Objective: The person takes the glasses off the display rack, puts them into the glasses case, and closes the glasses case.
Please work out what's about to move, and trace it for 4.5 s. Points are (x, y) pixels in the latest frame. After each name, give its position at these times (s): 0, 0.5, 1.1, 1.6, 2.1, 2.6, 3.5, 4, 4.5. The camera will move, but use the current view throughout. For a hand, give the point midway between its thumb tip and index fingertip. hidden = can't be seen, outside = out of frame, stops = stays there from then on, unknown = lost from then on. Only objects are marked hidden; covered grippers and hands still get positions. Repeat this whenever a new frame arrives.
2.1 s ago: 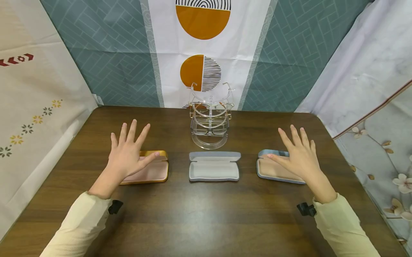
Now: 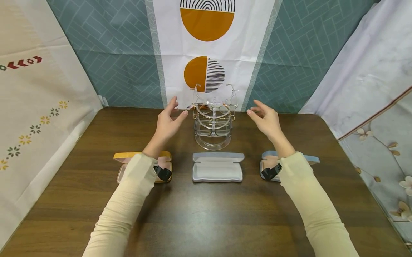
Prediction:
gold wire-frame glasses: (214, 107) (214, 107) (215, 107) (214, 106) (215, 107) (216, 107) (218, 116) (219, 122) (219, 130)
left hand: (179, 104) (185, 102) (189, 101) (192, 102) (192, 101) (191, 103) (191, 110) (191, 116) (192, 123)
right hand: (248, 105) (240, 103) (236, 101) (234, 100) (235, 100) (237, 102) (241, 107) (241, 114) (242, 121)

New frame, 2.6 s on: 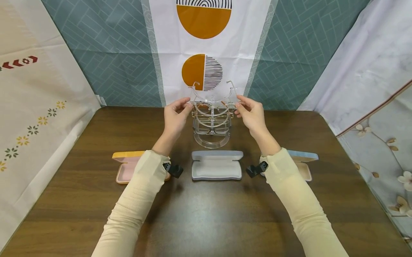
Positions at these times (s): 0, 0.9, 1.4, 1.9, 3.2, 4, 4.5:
gold wire-frame glasses: (214, 106) (216, 114) (217, 120) (217, 128) (215, 144) (214, 151) (214, 152)
left hand: (189, 102) (189, 108) (189, 114) (190, 121) (187, 139) (187, 146) (188, 150)
right hand: (235, 100) (239, 105) (239, 112) (240, 119) (239, 135) (237, 142) (237, 143)

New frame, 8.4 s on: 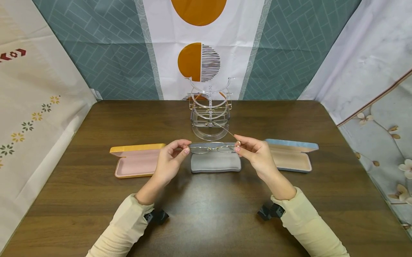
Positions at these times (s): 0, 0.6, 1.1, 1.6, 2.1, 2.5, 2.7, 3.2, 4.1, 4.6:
gold wire-frame glasses: (213, 148) (212, 148) (212, 148) (212, 150) (211, 152) (211, 152) (211, 152) (210, 152) (208, 151) (204, 152)
left hand: (188, 147) (188, 147) (187, 147) (187, 147) (186, 148) (188, 149) (191, 152) (192, 155) (188, 156) (184, 157)
right hand: (232, 143) (231, 144) (230, 147) (230, 149) (230, 149) (230, 148) (230, 148) (230, 149) (225, 154) (222, 154)

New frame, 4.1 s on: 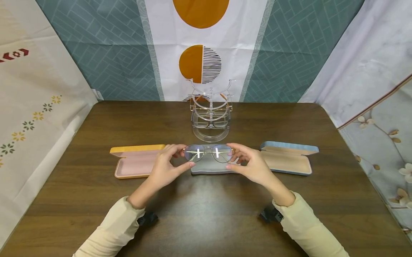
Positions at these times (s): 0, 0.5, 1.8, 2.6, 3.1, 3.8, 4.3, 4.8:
gold wire-frame glasses: (209, 153) (205, 153) (187, 154) (177, 155) (170, 156) (162, 157) (155, 158) (149, 159)
left hand: (189, 157) (184, 158) (165, 160) (154, 161) (147, 163) (140, 164) (133, 163) (127, 166)
right hand: (225, 156) (222, 156) (205, 158) (195, 158) (188, 160) (179, 161) (172, 161) (165, 162)

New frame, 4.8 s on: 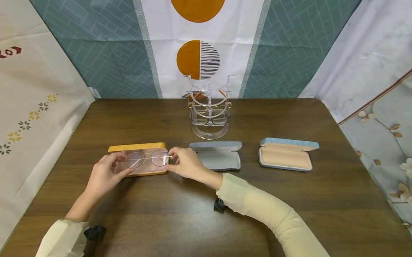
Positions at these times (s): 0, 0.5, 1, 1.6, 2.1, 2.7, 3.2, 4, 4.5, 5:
left hand: (125, 165) (122, 166) (121, 167) (122, 167) (122, 168) (121, 167) (112, 164) (110, 146) (115, 147) (116, 147)
right hand: (164, 161) (160, 162) (158, 162) (159, 163) (159, 162) (160, 161) (163, 153) (163, 143) (159, 141) (157, 145)

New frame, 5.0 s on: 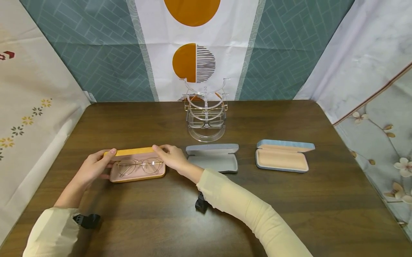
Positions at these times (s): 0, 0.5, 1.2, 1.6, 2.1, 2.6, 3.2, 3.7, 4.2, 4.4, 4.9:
gold wire-frame glasses: (139, 167) (139, 167) (139, 167) (139, 167) (139, 167) (139, 167) (145, 177) (145, 177) (143, 171) stops
yellow glasses case with pink lining: (136, 164) (136, 165) (136, 166) (136, 166) (136, 166) (136, 166) (141, 174) (141, 175) (140, 169) stops
left hand: (112, 151) (112, 153) (111, 157) (111, 158) (111, 158) (111, 159) (118, 161) (115, 157) (114, 156) (114, 156) (116, 163)
right hand: (153, 148) (153, 150) (152, 153) (153, 154) (153, 155) (153, 156) (152, 162) (159, 160) (154, 154) (152, 152) (152, 157)

